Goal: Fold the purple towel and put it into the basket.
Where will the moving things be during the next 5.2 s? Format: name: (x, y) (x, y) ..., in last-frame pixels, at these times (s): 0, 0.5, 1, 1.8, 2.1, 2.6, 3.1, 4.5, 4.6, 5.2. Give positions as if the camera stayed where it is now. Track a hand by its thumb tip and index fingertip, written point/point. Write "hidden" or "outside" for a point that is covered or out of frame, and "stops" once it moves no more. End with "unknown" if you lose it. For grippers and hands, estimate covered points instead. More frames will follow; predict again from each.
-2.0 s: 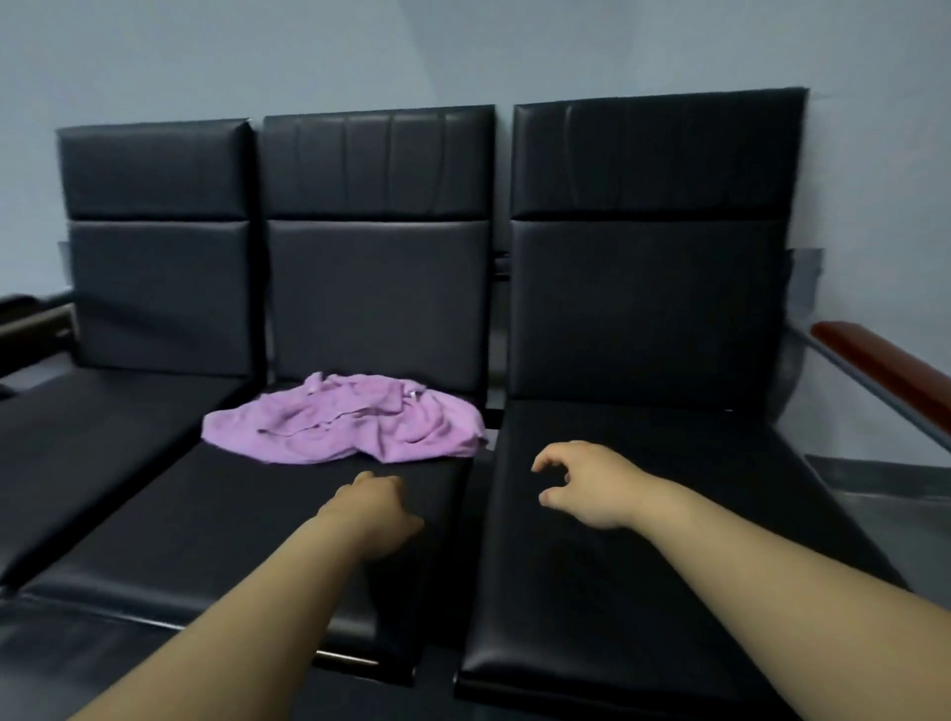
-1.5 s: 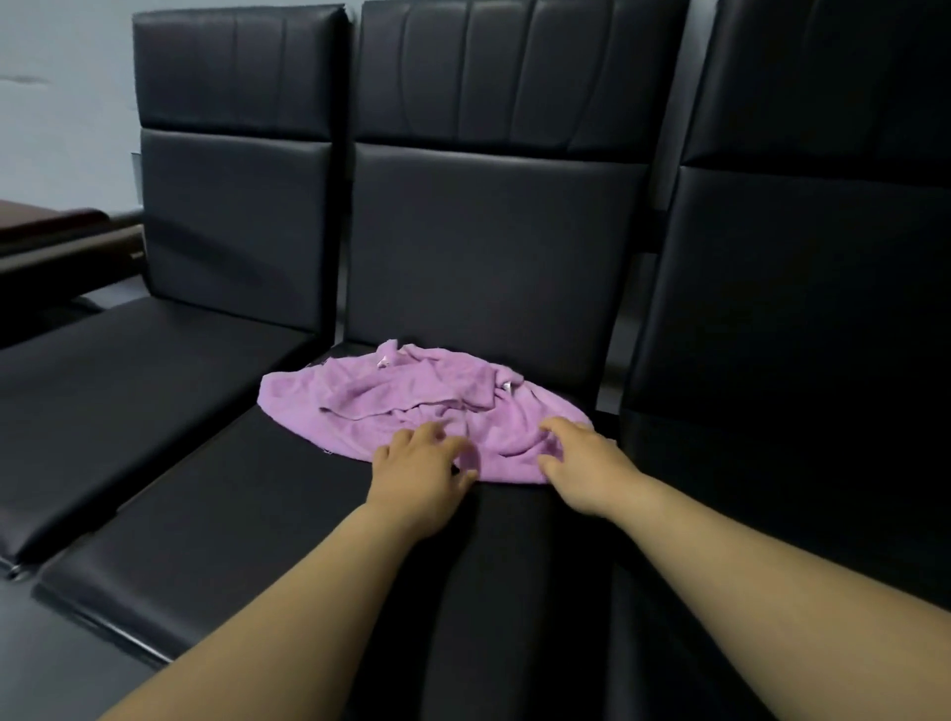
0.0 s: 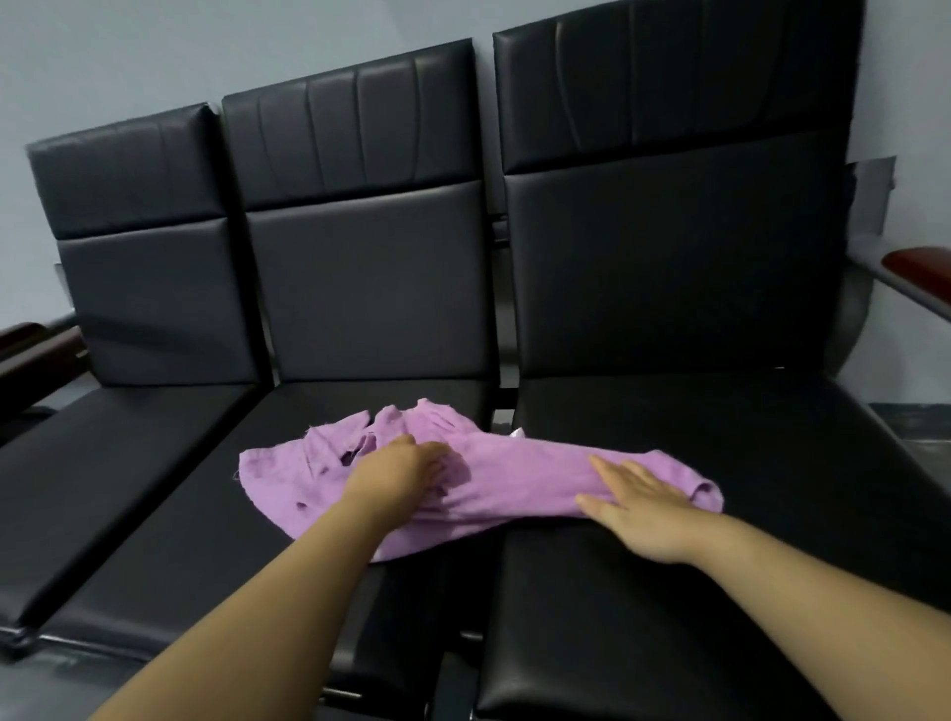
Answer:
purple towel: (550, 479) (573, 491) (705, 499) (692, 485) (706, 484) (763, 484) (723, 512) (711, 547) (692, 549) (679, 546)
purple towel: (319, 479) (319, 479) (354, 532) (314, 534) (312, 517) (346, 535) stops
left hand: (439, 463)/(447, 455) (448, 499)/(432, 495) (478, 522)/(467, 478) (428, 493)/(440, 469) (400, 485)/(381, 463) (612, 571)/(616, 528) (568, 522)/(586, 503) (617, 511)/(633, 515) (619, 479)/(633, 484) (625, 461)/(643, 459)
right hand: (581, 497)/(597, 458) (584, 472)/(606, 443) (581, 506)/(606, 467) (555, 493)/(565, 433) (572, 509)/(581, 453) (670, 522)/(648, 492) (738, 530)/(714, 526) (703, 539)/(697, 543) (716, 491)/(709, 490) (767, 470)/(740, 490)

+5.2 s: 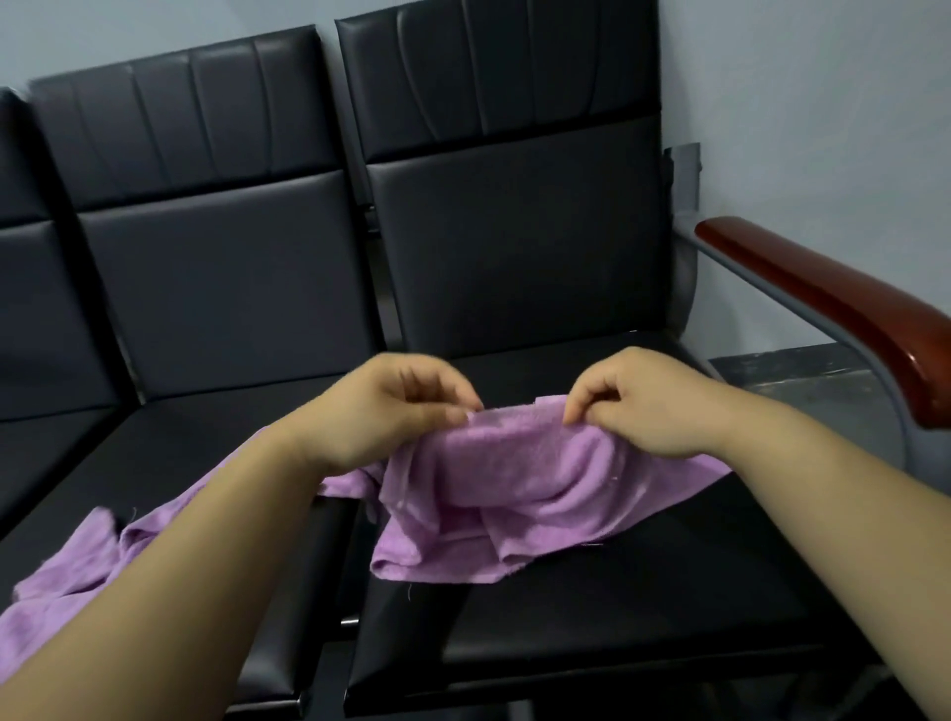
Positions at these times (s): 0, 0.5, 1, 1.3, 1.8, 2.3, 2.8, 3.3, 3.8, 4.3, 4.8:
purple towel: (520, 488) (527, 477) (526, 474) (528, 450) (535, 448) (629, 283) (755, 289) (539, 300) (502, 83) (561, 515) (576, 559)
left hand: (461, 417)/(475, 412) (456, 389)/(473, 386) (454, 373)/(478, 366) (475, 418)/(489, 415) (479, 426)/(492, 428) (490, 173)/(517, 149) (513, 84)/(559, 16) (393, 145)/(441, 150) (356, 20)/(402, 17) (463, 511)/(491, 487) (461, 542)/(484, 525)
right hand: (587, 409)/(563, 428) (589, 421)/(559, 440) (573, 442)/(550, 452) (566, 349)/(552, 350) (597, 323)/(574, 323) outside outside (623, 127)/(571, 146) outside/(576, 10) (666, 488)/(635, 483) (649, 523)/(628, 512)

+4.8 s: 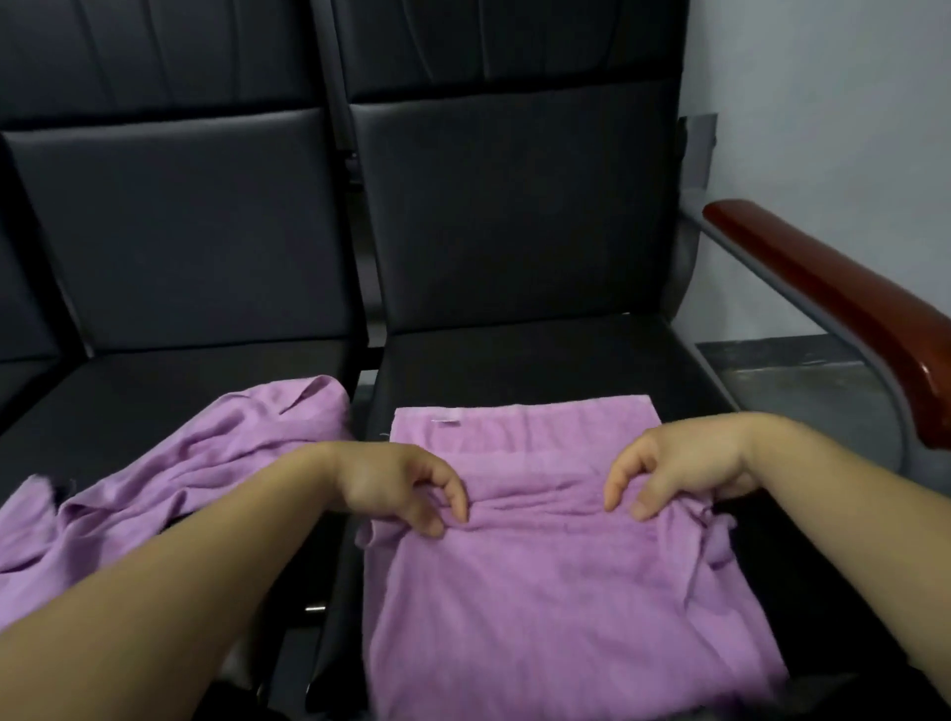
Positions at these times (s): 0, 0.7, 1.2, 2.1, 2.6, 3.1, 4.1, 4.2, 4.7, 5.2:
purple towel: (557, 557) (548, 547) (542, 536) (544, 532) (523, 449) (535, 265) (550, 528) (549, 533) (534, 515) (528, 515)
left hand: (438, 535)/(462, 517) (409, 421)/(413, 425) (406, 418)/(410, 416) (386, 412)/(384, 419) (320, 306)/(323, 302) (297, 233)/(299, 228) (470, 463)/(434, 479) (467, 458)/(438, 469) (468, 471)/(456, 420) (472, 472)/(455, 419)
right hand: (635, 525)/(613, 511) (621, 438)/(622, 422) (652, 412)/(637, 397) (637, 418)/(625, 406) (671, 245)/(661, 223) (753, 173)/(730, 173) (609, 477)/(599, 476) (616, 452)/(611, 450) (629, 405)/(623, 398) (606, 402)/(595, 394)

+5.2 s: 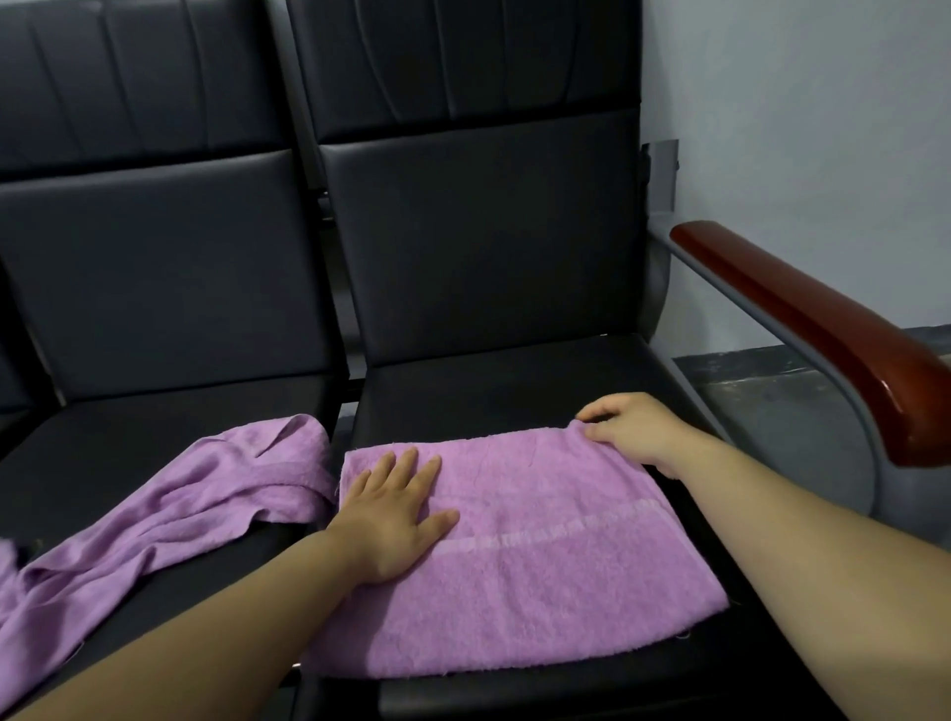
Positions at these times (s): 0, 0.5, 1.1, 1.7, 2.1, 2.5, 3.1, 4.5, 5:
purple towel: (513, 550) (506, 544) (507, 529) (506, 531) (505, 537) (502, 511) (507, 491) (498, 457) (509, 567)
left hand: (453, 509)/(435, 453) (457, 519)/(438, 449) (453, 514)/(435, 445) (395, 564)/(401, 541) (372, 563)/(373, 542) (352, 455)/(354, 455) (464, 469)/(468, 454) (440, 511)/(441, 507) (409, 540)/(408, 524)
right hand: (586, 428)/(574, 421) (599, 432)/(588, 418) (595, 391)/(599, 387) (611, 519)/(595, 490) (619, 492)/(609, 478) (622, 412)/(614, 407) (577, 417)/(565, 405) (582, 513)/(578, 496) (584, 514)/(568, 496)

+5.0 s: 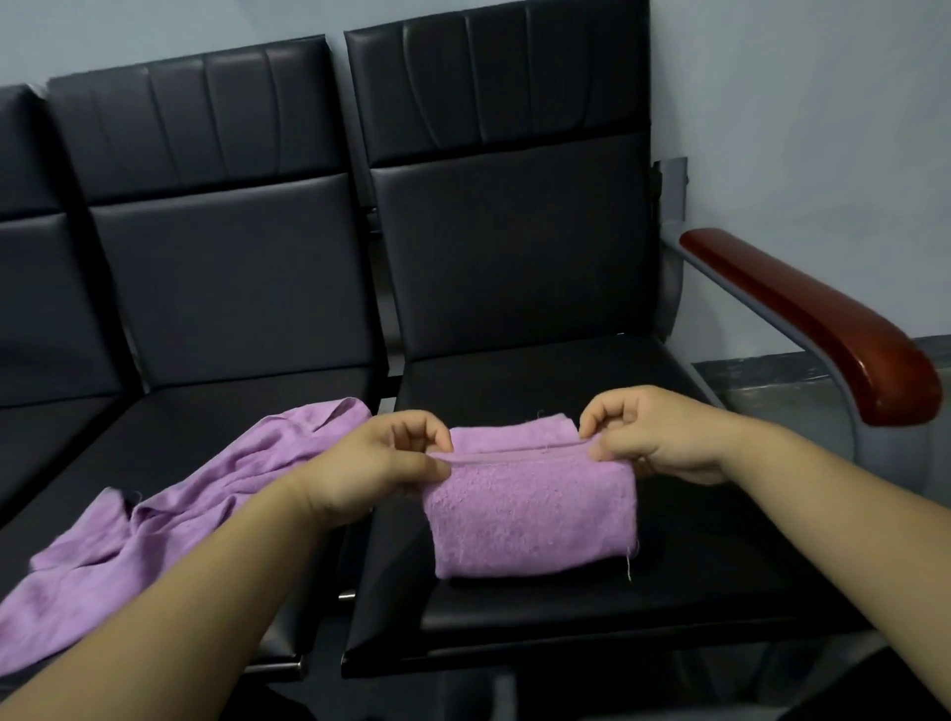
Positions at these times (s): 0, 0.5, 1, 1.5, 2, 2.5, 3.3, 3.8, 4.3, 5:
purple towel: (529, 500) (518, 473) (513, 469) (503, 469) (511, 454) (517, 446) (512, 450) (578, 405) outside outside
left hand: (448, 474)/(448, 460) (444, 418)/(447, 412) (491, 495)/(497, 482) (484, 548)/(494, 473) (465, 458)/(468, 433) (467, 443)/(462, 419) (457, 466)/(478, 453) (509, 433)/(520, 413) outside outside
right hand: (592, 461)/(580, 447) (562, 408)/(559, 392) (552, 470)/(543, 462) (549, 496)/(532, 475) (564, 474)/(544, 435) (562, 437)/(558, 419) (550, 452)/(546, 438) (628, 391)/(611, 370) outside outside

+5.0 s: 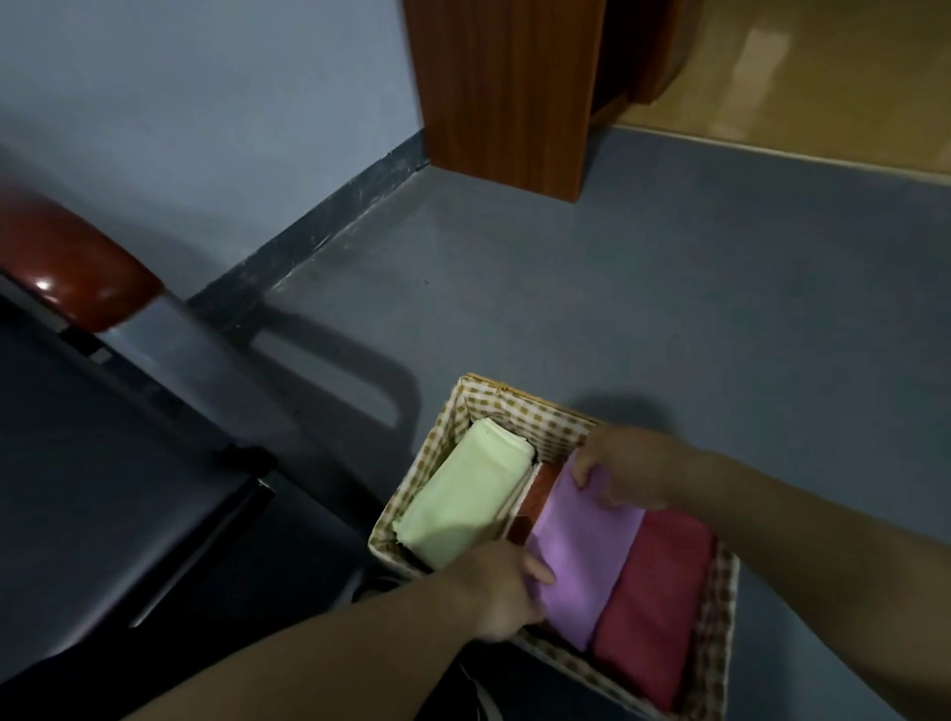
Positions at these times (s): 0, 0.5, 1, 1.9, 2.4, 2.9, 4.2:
purple towel: (584, 550) (585, 573) hidden hidden hidden hidden hidden
left hand: (545, 602)/(548, 574) (343, 514)/(348, 481) outside outside outside outside outside
right hand: (602, 499)/(576, 484) (448, 463)/(432, 422) outside outside outside outside outside

